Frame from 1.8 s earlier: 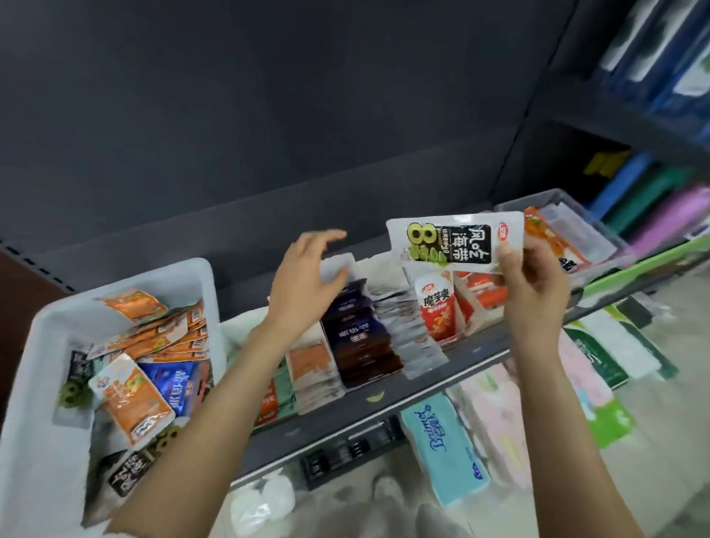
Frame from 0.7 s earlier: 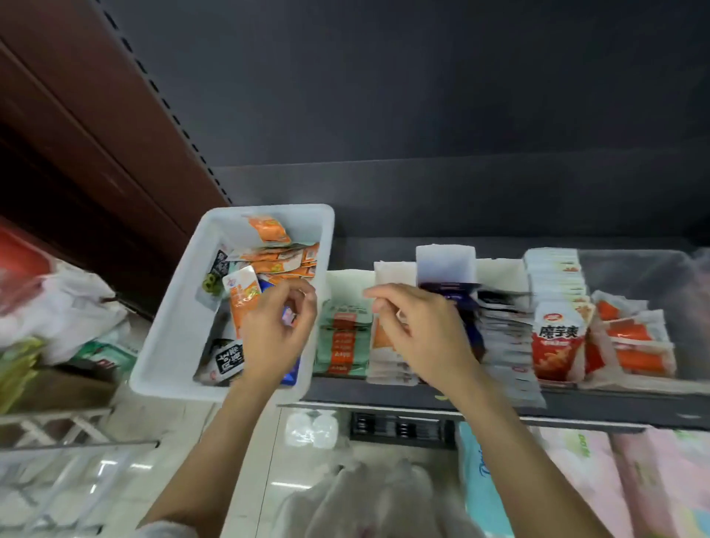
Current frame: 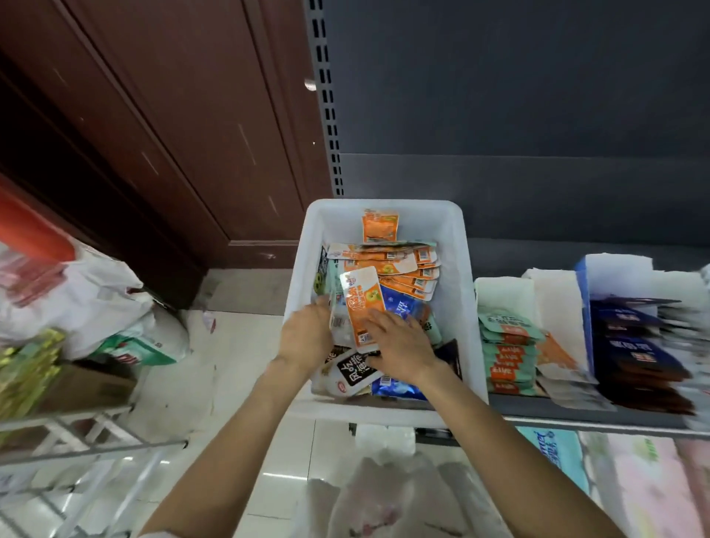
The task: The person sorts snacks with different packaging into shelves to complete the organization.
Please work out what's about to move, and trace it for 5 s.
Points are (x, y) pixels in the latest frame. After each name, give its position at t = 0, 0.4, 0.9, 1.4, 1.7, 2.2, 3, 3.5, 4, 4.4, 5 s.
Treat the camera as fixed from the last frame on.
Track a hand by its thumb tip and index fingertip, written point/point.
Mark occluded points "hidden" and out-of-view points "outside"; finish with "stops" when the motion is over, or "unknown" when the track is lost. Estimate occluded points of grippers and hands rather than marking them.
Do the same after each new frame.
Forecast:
white and black kelp snack packet: (338, 319) (347, 289) (451, 311) outside outside (685, 306) hidden hidden hidden hidden hidden
white and black kelp snack packet: (353, 371) (353, 371) (353, 371) (353, 371) (353, 371) (353, 371) (365, 378) (366, 358) (367, 317) (445, 280) outside
orange and white snack packet: (363, 305) (363, 305) (363, 305) (363, 305) (363, 305) (363, 305) (363, 305) (396, 295) (429, 312) stops
left hand: (317, 320)/(323, 298) (333, 291)/(327, 263) (420, 299)/(412, 248) outside outside (692, 307)/(683, 294) (382, 368)/(364, 330) (366, 374)/(349, 328) (354, 318)/(357, 314) (431, 289)/(436, 294) outside
right hand: (366, 357)/(360, 312) (379, 297)/(382, 282) (465, 301)/(458, 291) outside outside outside/(692, 293) (405, 344)/(383, 324) (396, 341)/(380, 304) (409, 313)/(416, 277) (478, 301)/(482, 294) outside

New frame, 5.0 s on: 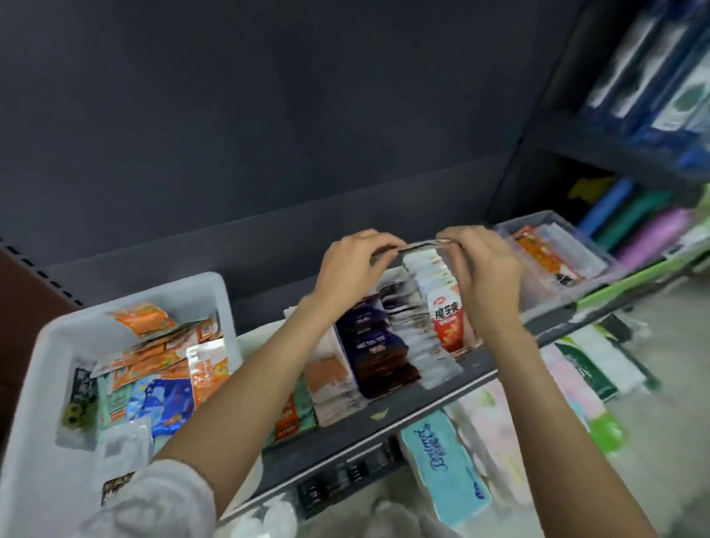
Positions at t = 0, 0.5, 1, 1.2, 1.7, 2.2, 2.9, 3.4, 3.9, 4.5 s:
white and black kelp snack packet: (419, 245) (397, 273) (385, 291) hidden hidden hidden hidden hidden hidden hidden
white and black kelp snack packet: (122, 464) (122, 464) (122, 464) (122, 464) (108, 465) (92, 467) (117, 383) (270, 345) (486, 243) (409, 267)
left hand: (396, 251)/(404, 245) (384, 275)/(379, 273) (343, 269)/(348, 266) (232, 297)/(237, 304) (147, 447)/(122, 413) (120, 407)/(129, 403) (81, 356)/(85, 345) (249, 341)/(260, 326) (399, 256)/(390, 231) (397, 307)/(408, 295)
right hand: (453, 241)/(444, 236) (410, 261)/(394, 259) (394, 266)/(379, 248) (292, 296)/(277, 287) (158, 440)/(143, 401) (156, 449)/(157, 399) (175, 406)/(157, 351) (309, 322)/(304, 320) (523, 253)/(520, 241) (416, 249)/(405, 246)

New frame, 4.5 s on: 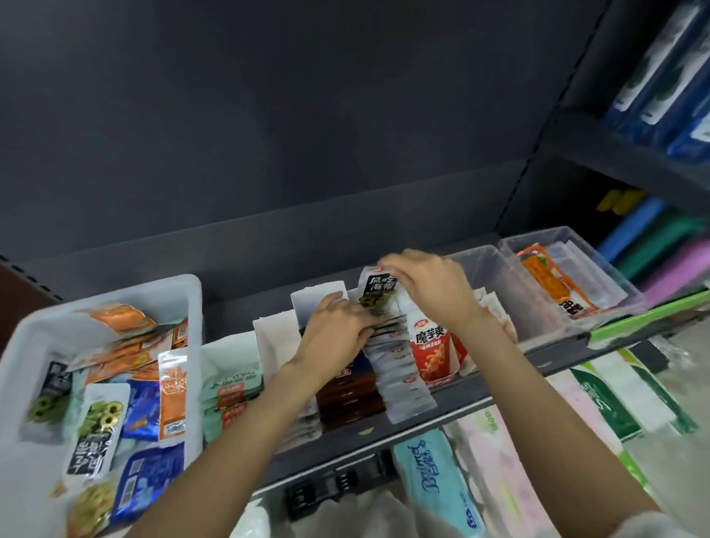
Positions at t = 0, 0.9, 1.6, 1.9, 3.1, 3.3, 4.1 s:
white and black kelp snack packet: (95, 437) (95, 437) (117, 417) (108, 409) (429, 261) (397, 270) (365, 297)
left hand: (369, 328)/(384, 316) (117, 361)/(129, 352) (112, 424)/(94, 380) (101, 415)/(93, 362) (367, 311)/(364, 283) (368, 313)/(371, 308) (350, 312)/(351, 301)
right hand: (393, 267)/(382, 263) (220, 355)/(209, 354) (126, 426)/(142, 373) (120, 399)/(140, 376) (476, 270)/(461, 247) (445, 264)/(416, 243) (373, 284)/(359, 267)

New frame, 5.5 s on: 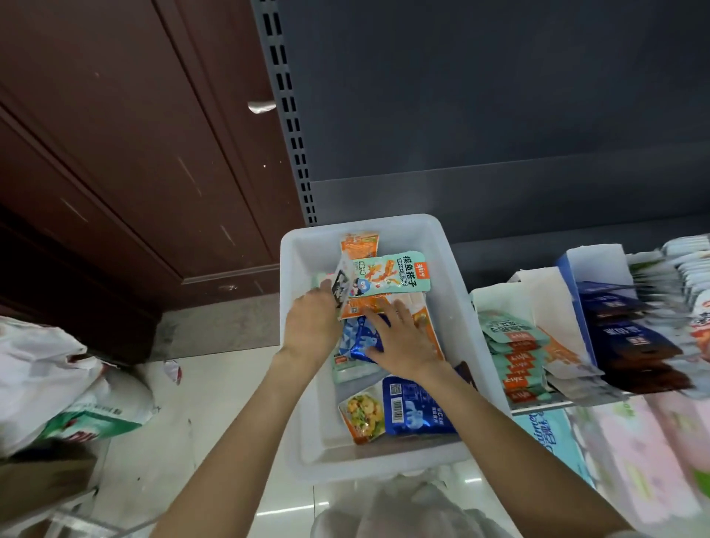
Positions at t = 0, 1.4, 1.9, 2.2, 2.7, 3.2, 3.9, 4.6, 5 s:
white and black kelp snack packet: (342, 283) outside outside (649, 271) hidden hidden hidden hidden hidden
mint green snack packet: (388, 273) (388, 273) (388, 273) (388, 273) (388, 273) (388, 273) (379, 343) (528, 327) (530, 324)
left hand: (329, 304)/(328, 283) (684, 277)/(670, 235) (673, 299)/(670, 289) (672, 296)/(667, 280) (553, 316)/(546, 311) (350, 329)/(338, 298) (377, 350)/(365, 304) (480, 309)/(483, 274) (509, 356)/(510, 348)
right hand: (364, 345)/(366, 303) outside outside (670, 262)/(633, 255) (647, 301)/(607, 295) (390, 321)/(374, 299) (394, 339)/(387, 313) (543, 340)/(546, 338) (567, 322)/(553, 308)

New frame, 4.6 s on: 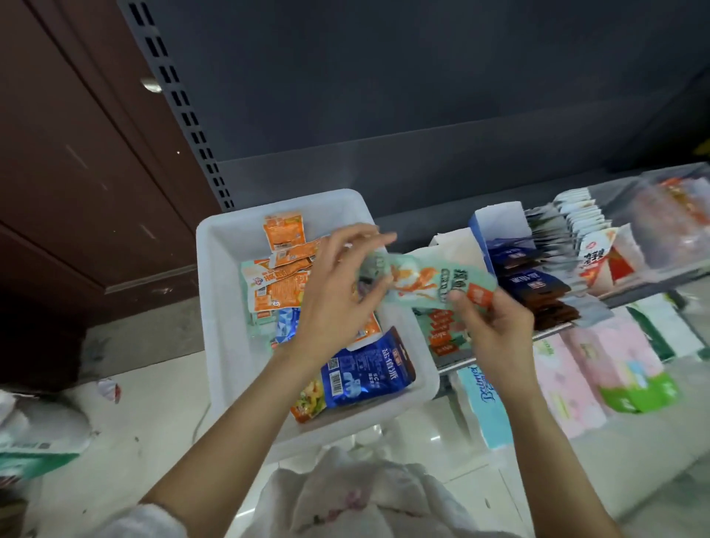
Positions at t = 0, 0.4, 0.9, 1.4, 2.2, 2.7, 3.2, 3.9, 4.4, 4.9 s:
mint green snack packet: (433, 282) (441, 281) (420, 290) (420, 290) hidden hidden hidden hidden hidden hidden
orange and white snack packet: (283, 291) (283, 291) (283, 291) (283, 291) (321, 319) (522, 272) (470, 308) hidden hidden hidden
blue snack pouch: (366, 371) (366, 371) (366, 371) (366, 371) (366, 371) (366, 371) (366, 371) (358, 377) (348, 342) (353, 316)
left hand: (390, 272)/(389, 238) (429, 313)/(430, 307) (411, 317)/(418, 308) (235, 344)/(229, 322) (314, 326)/(315, 315) (473, 266)/(477, 235) (451, 305)/(455, 281) (351, 381)/(344, 345) (356, 376)/(343, 318) (341, 304)/(341, 307)
right hand: (450, 293)/(452, 291) (473, 274)/(462, 264) (431, 301)/(420, 290) (308, 321)/(292, 292) (333, 299)/(330, 280) (564, 289)/(557, 274) (485, 318)/(482, 304) (364, 351)/(352, 332) (359, 305)/(352, 306) (388, 289)/(403, 247)

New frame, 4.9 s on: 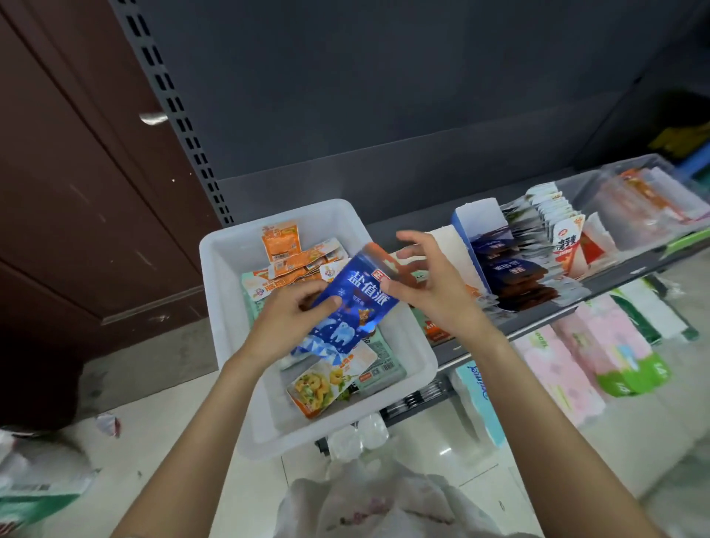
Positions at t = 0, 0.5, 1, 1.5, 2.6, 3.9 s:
orange and white snack packet: (335, 272) (335, 272) (335, 272) (335, 272) (421, 253) hidden
blue snack pouch: (353, 302) (513, 225) (504, 226) (500, 222) hidden hidden
left hand: (341, 296)/(341, 299) (482, 217)/(484, 214) (476, 234)/(475, 223) (369, 242)/(370, 243) (384, 277)/(388, 267) (339, 291)/(341, 288)
right hand: (382, 278)/(392, 240) (553, 230)/(536, 216) (530, 221)/(513, 211) (440, 246)/(417, 237) (437, 253)/(459, 228) (383, 301)/(365, 297)

